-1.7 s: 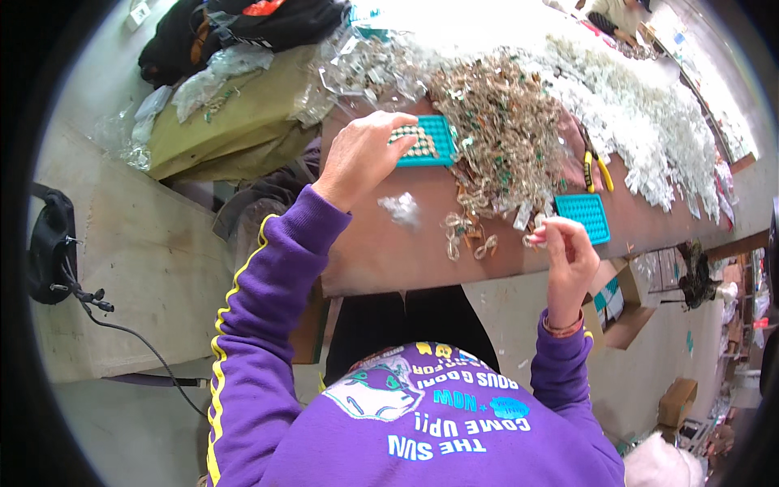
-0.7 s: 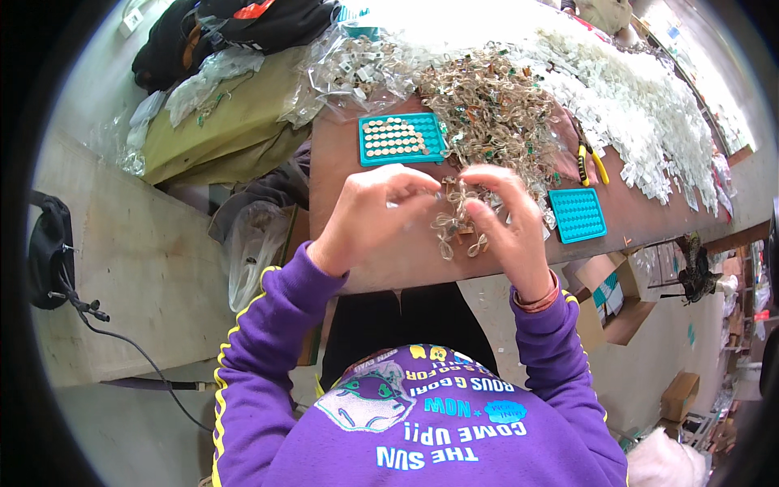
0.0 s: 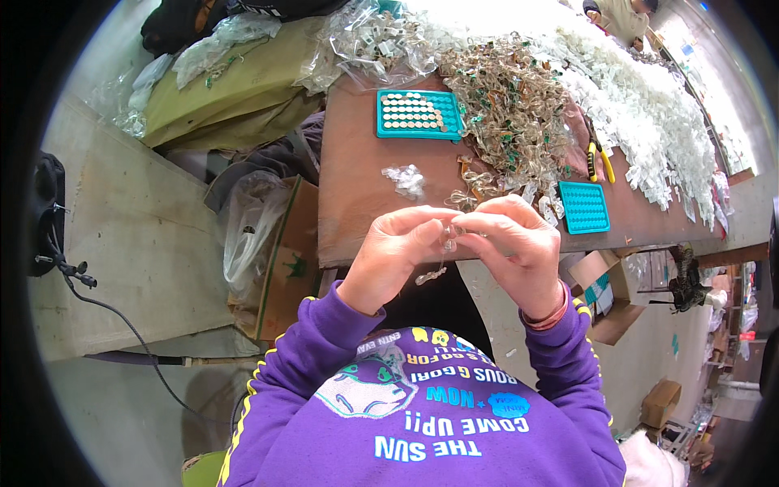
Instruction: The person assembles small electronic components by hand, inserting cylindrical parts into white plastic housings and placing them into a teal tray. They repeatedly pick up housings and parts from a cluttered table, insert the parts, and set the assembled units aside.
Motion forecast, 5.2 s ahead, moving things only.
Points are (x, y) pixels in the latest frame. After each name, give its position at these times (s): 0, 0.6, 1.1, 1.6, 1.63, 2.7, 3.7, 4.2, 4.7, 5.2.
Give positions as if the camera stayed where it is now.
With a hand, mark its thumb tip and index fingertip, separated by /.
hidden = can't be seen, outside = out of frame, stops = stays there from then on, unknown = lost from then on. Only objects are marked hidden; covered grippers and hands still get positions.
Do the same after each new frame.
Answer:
coiled LED wire with circuit board: (436, 268) (446, 284) (439, 280) (474, 255) (471, 255) (498, 284) (500, 302) (498, 301) (494, 276) (494, 268)
left hand: (434, 221)/(454, 217) (451, 233)/(470, 234) (454, 219)/(474, 230) (453, 221)/(464, 214) (454, 223)/(463, 214) (478, 244)/(489, 239) (487, 247)/(500, 244) (486, 246)/(498, 245) (476, 237)/(485, 231) (483, 250)/(482, 242)
right hand: (469, 235)/(467, 216) (474, 244)/(468, 229) (465, 249)/(462, 220) (477, 241)/(484, 225) (473, 243)/(478, 228) (493, 259)/(497, 249) (493, 263)/(497, 259) (493, 267)/(496, 263) (513, 249)/(505, 237) (487, 255)/(496, 246)

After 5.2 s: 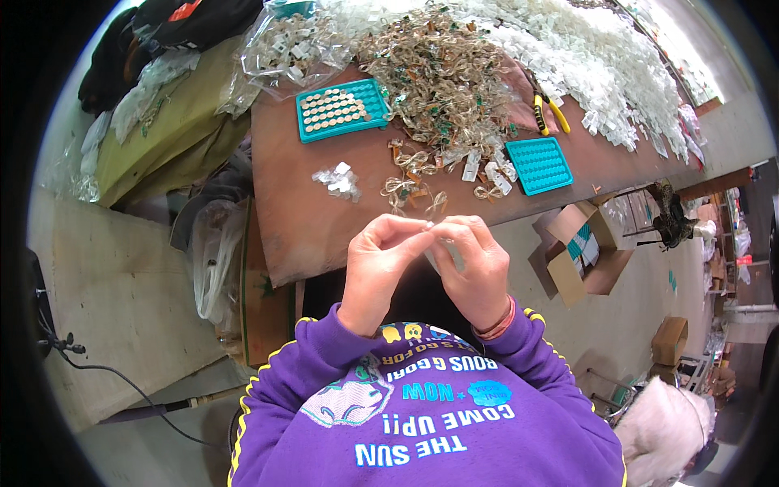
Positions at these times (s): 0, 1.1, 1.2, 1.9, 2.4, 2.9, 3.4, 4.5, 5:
coiled LED wire with circuit board: (448, 250) (490, 221) (468, 207) (395, 208) (391, 229) (387, 248) (378, 284) (393, 265) (393, 267)
white plastic battery housing: hidden (435, 170) (407, 163) (365, 176) (352, 188) (362, 188) (373, 214) (360, 219) (358, 217)
left hand: (427, 235)/(425, 227) (415, 165)/(414, 164) (390, 162)/(393, 160) (366, 184)/(364, 156) (342, 188)/(341, 180) (362, 208)/(352, 192) (372, 236)/(363, 218) (356, 217)/(349, 215) (350, 222)/(338, 215)
right hand: (434, 240)/(438, 229) (503, 192)/(492, 187) (478, 171)/(465, 166) (397, 159)/(382, 159) (381, 183)/(372, 187) (377, 199)/(374, 205) (385, 227)/(385, 229) (383, 240)/(377, 244) (376, 238)/(377, 240)

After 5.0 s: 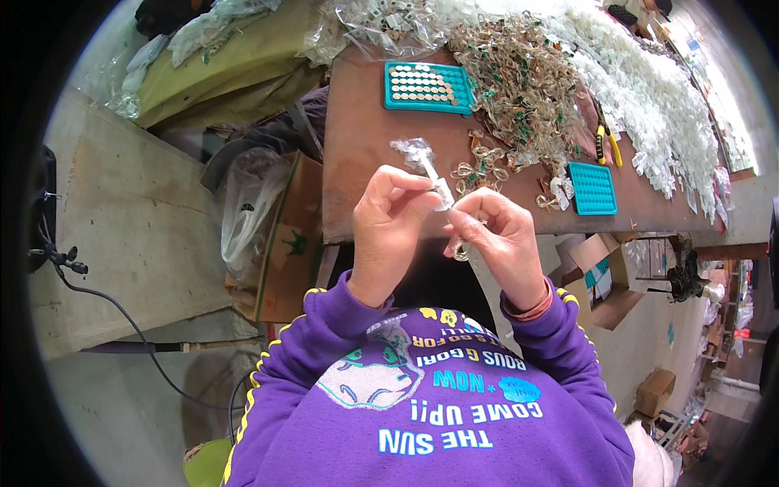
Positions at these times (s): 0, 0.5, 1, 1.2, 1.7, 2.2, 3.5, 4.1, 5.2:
coiled LED wire with circuit board: (461, 248) (429, 162) (421, 135) (419, 131) (421, 132) (425, 140) (426, 145) (426, 141) hidden
white plastic battery housing: (442, 191) (411, 117) (410, 97) (405, 92) (410, 90) (427, 96) (434, 104) (424, 100) (425, 105)
left hand: (431, 194)/(422, 184) (393, 112)/(405, 110) (392, 94)/(401, 92) (389, 91)/(397, 88) (394, 91)/(402, 88) (412, 96)/(416, 94) (415, 99)/(422, 98) (406, 96)/(414, 95) (414, 104)/(417, 104)
right hand: (452, 217)/(451, 218) (473, 147)/(470, 141) (458, 105)/(465, 103) (459, 83)/(457, 80) (442, 71)/(441, 69) (437, 100)/(437, 93) (438, 103)/(432, 89) (451, 88)/(452, 87) (430, 102)/(433, 97)

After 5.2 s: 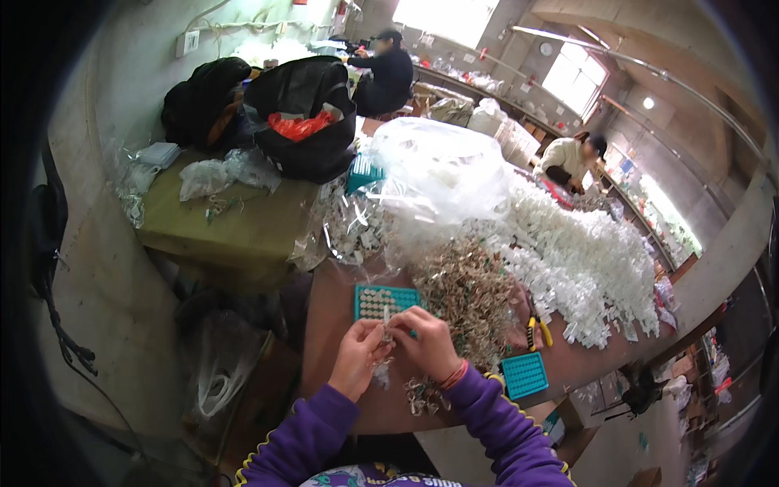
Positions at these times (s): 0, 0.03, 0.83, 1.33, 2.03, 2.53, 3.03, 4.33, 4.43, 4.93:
coiled LED wire with circuit board: hidden hidden (386, 373) (381, 382) (352, 381) (358, 379) (364, 380) (424, 366) stops
white plastic battery housing: (387, 326) (387, 327) (401, 337) (391, 352) (358, 349) (366, 345) (370, 352) (387, 365) stops
left hand: (379, 325)/(381, 324) (379, 326)/(381, 324) (389, 334)/(399, 329) (376, 342)/(395, 341) (344, 347)/(349, 338) (352, 345)/(357, 334) (356, 351)/(364, 341) (377, 358)/(388, 353) stops
right hand: (392, 329)/(395, 324) (392, 330)/(395, 325) (403, 329)/(406, 322) (393, 360)/(390, 342) (412, 365)/(408, 357) (409, 381)/(413, 376) (412, 364)/(415, 361) (401, 362)/(397, 350) (400, 364)/(396, 352) (399, 365)/(400, 357)

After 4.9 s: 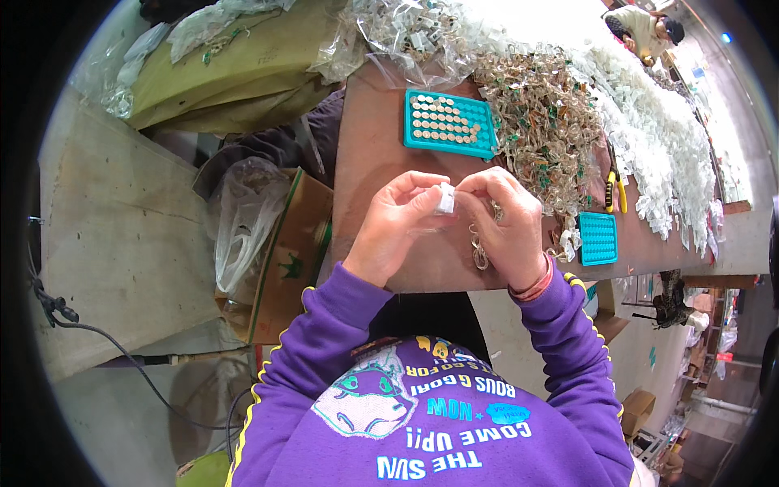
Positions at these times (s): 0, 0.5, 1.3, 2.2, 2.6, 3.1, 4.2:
coiled LED wire with circuit board: (495, 209) (485, 218) (510, 225) (563, 256) hidden hidden hidden
white plastic battery housing: (446, 200) (444, 197) (458, 229) hidden hidden hidden hidden
coiled LED wire with circuit board: hidden hidden hidden (481, 191) (498, 186) (489, 224) (493, 310)
left hand: (435, 188)/(445, 182) (431, 183)/(445, 182) (457, 230)/(459, 220) (477, 157)/(475, 147) (463, 130)/(457, 120) (472, 204)/(481, 193) (487, 311)/(486, 302)
right hand: (465, 198)/(468, 186) (460, 196)/(463, 189) (489, 216)/(499, 204) (559, 235)/(560, 228) (521, 193)/(523, 179) (498, 221)/(495, 214) (495, 317)/(495, 311)

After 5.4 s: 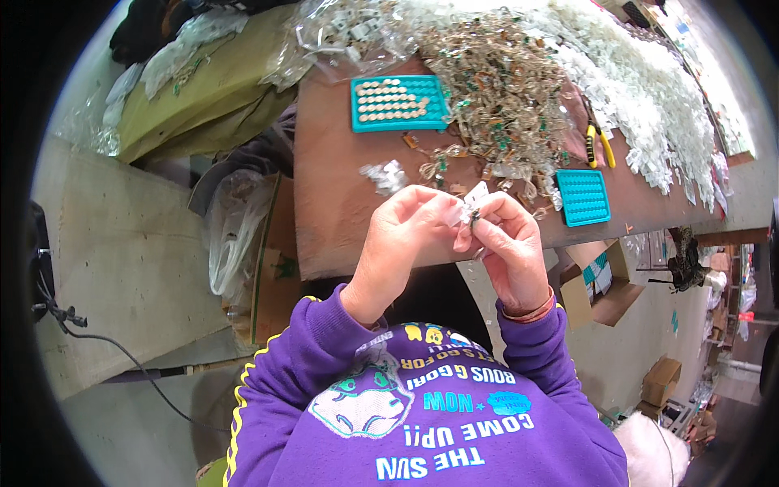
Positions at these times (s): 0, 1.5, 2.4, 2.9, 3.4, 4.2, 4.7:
coiled LED wire with circuit board: (476, 234) (453, 259) (429, 271) (448, 259) (432, 260) (387, 204) (385, 203)
white plastic battery housing: (471, 203) (413, 239) (403, 225) (406, 223) (401, 221) (367, 154) (368, 152)
left hand: (441, 200)/(448, 197) (410, 248)/(400, 240) (400, 233)/(387, 227) (405, 239)/(394, 232) (381, 228)/(391, 229) (349, 159)/(359, 155) (347, 158)/(360, 154)
right hand: (479, 222)/(473, 216) (428, 274)/(441, 259) (425, 260)/(422, 251) (425, 253)/(426, 251) (411, 259)/(413, 259) (457, 136)/(446, 132) (452, 128)/(448, 124)

